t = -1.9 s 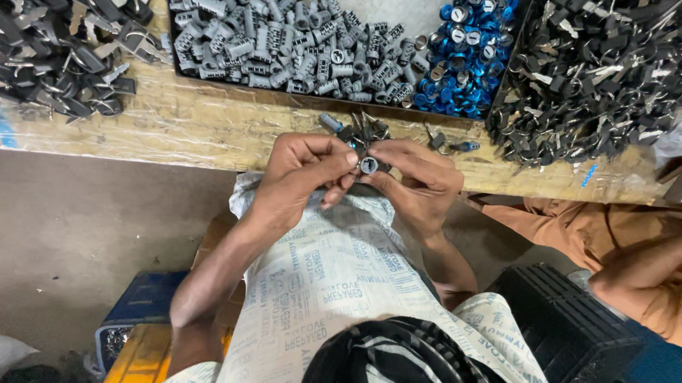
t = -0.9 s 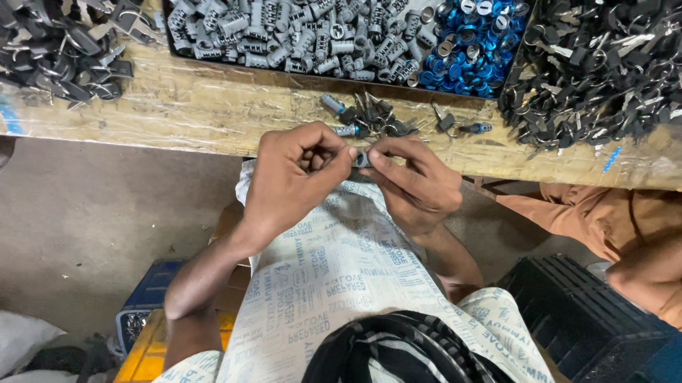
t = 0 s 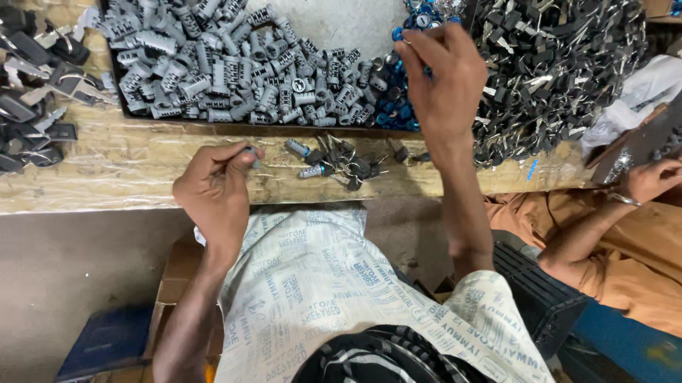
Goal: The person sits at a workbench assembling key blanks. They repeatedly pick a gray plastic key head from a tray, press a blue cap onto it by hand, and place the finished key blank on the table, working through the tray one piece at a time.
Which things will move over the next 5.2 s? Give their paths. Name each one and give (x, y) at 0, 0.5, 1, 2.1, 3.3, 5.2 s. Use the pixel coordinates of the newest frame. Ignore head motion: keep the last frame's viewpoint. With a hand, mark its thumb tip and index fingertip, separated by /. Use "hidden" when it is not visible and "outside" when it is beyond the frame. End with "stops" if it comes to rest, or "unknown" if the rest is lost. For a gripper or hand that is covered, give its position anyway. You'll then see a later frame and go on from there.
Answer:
gray lock cylinder: (253, 157) (233, 153) (244, 158) (297, 203) (320, 190) hidden
blue metal cap: hidden (365, 13) hidden (297, 198) (318, 190) hidden
bunch of black keys with lock cylinders: (341, 162) (341, 162) (341, 162) (341, 162) (347, 181) (362, 167)
left hand: (246, 152)/(246, 147) (227, 150)/(222, 146) (241, 156)/(240, 149) (301, 197)/(301, 189) (311, 193)/(320, 180) (300, 182)/(302, 178)
right hand: (395, 47)/(403, 34) (396, 17)/outside (381, 26)/(382, 25) (319, 205)/(326, 197) (329, 188)/(332, 189) unknown

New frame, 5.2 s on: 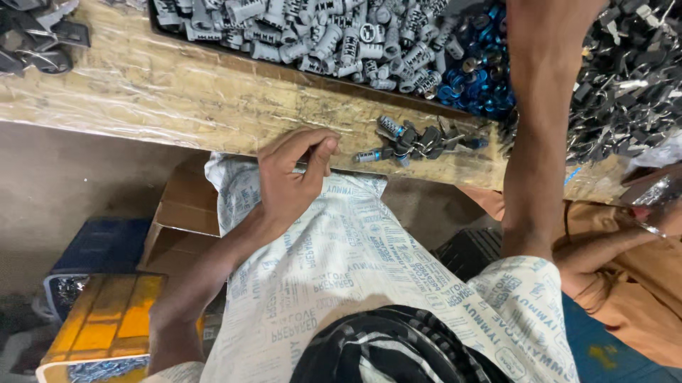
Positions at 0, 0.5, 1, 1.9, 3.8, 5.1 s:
tiny metal lock part: hidden hidden hidden (363, 169) hidden (335, 154)
left hand: (331, 142)/(334, 137) (346, 182)/(352, 181) (304, 121)/(301, 123) (354, 167)/(356, 167) (294, 91)/(298, 97) (325, 146)/(332, 145)

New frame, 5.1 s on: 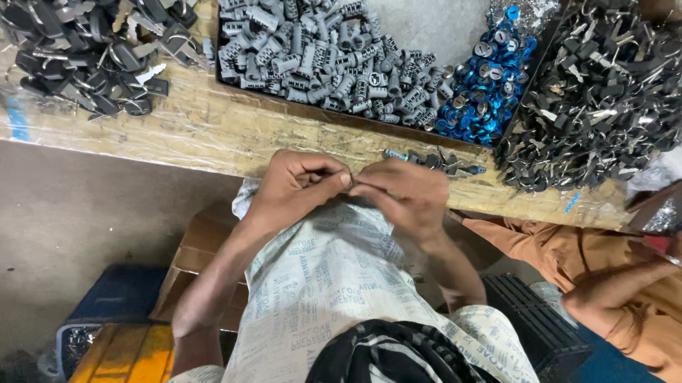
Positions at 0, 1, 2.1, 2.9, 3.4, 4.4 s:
gray lock cylinder: hidden (381, 174) (369, 182) (321, 134) (321, 137) hidden
tiny metal lock part: (353, 183) (365, 171) hidden hidden hidden hidden
left hand: (343, 177)/(350, 176) (352, 168)/(360, 180) (361, 178)/(357, 176) (314, 132)/(318, 124) (319, 136)/(318, 127) (374, 220)/(380, 214)
right hand: (365, 173)/(362, 171) (389, 175)/(398, 160) (370, 191)/(376, 175) (448, 66)/(456, 60) (451, 43)/(460, 22) (361, 228)/(378, 215)

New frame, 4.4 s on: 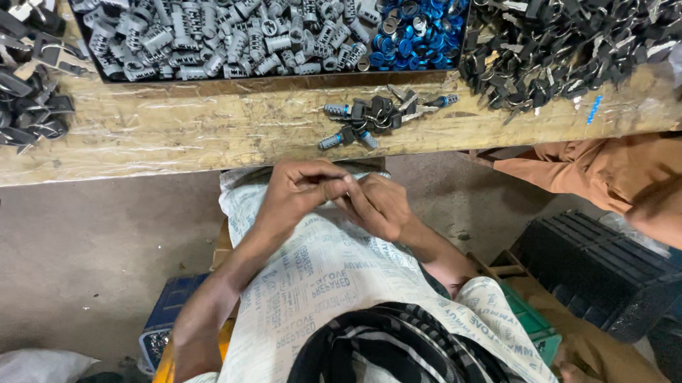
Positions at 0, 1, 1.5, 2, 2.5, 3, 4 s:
bunch of black keys with lock cylinders: (364, 119) (362, 129) (368, 122) (353, 127) (341, 133) (325, 137) (342, 125)
gray lock cylinder: hidden (325, 126) (326, 125) (322, 127) (313, 123) (286, 130) (294, 117)
blue metal cap: hidden (328, 122) (330, 122) (325, 126) (309, 128) (292, 130) hidden
left hand: (344, 182)/(351, 174) (330, 127)/(330, 118) (331, 125)/(335, 118) (314, 133)/(325, 117) (314, 143)/(332, 120) (305, 152)/(295, 117) (312, 123)/(307, 110)
right hand: (334, 193)/(342, 176) (383, 141)/(375, 123) (373, 117)/(381, 102) (355, 120)/(361, 108) (349, 145)/(346, 114) (378, 141)/(363, 109) (367, 119)/(373, 99)

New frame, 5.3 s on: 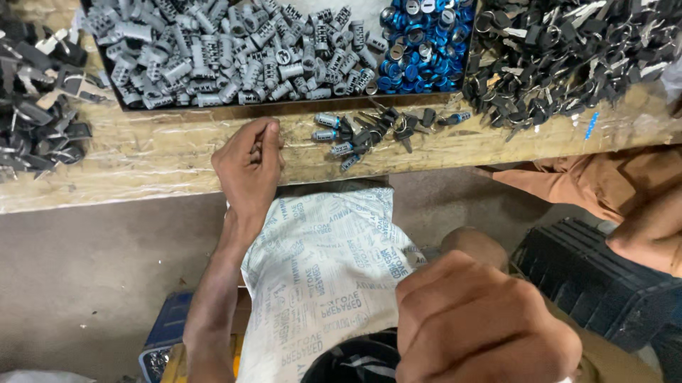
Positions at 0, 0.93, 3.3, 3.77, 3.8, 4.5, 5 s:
left hand: (275, 126)/(276, 123) (288, 126)/(284, 124) (287, 125)/(289, 128) (321, 152)/(322, 150) (321, 153)/(322, 149) (326, 159)/(324, 158) (308, 148)/(308, 149)

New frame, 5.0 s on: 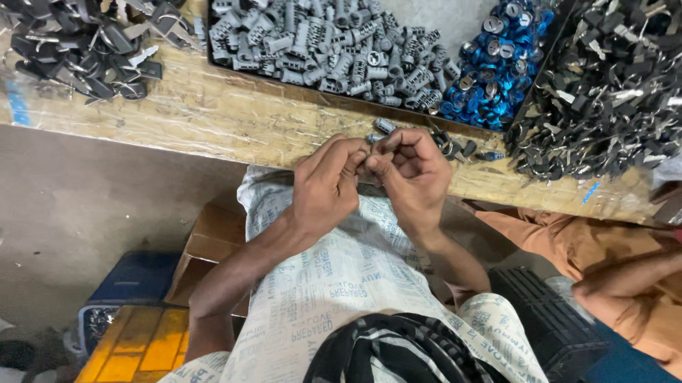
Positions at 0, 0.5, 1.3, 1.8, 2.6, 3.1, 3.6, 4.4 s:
tiny metal lock part: (369, 153) (345, 136) (363, 154) (376, 173) (373, 176) (371, 184) (374, 183) (384, 187)
left hand: (360, 150)/(361, 150) (335, 131)/(346, 139) (354, 153)/(355, 162) (365, 169)/(373, 172) (364, 174)/(368, 177) (363, 180)/(369, 181) (364, 181)/(370, 182) (376, 187)/(373, 185)
right hand: (372, 156)/(385, 144) (352, 134)/(350, 128) (368, 156)/(370, 149) (388, 168)/(384, 160) (380, 176)/(375, 172) (380, 184)/(382, 174) (381, 182)/(382, 174) (405, 181)/(394, 178)

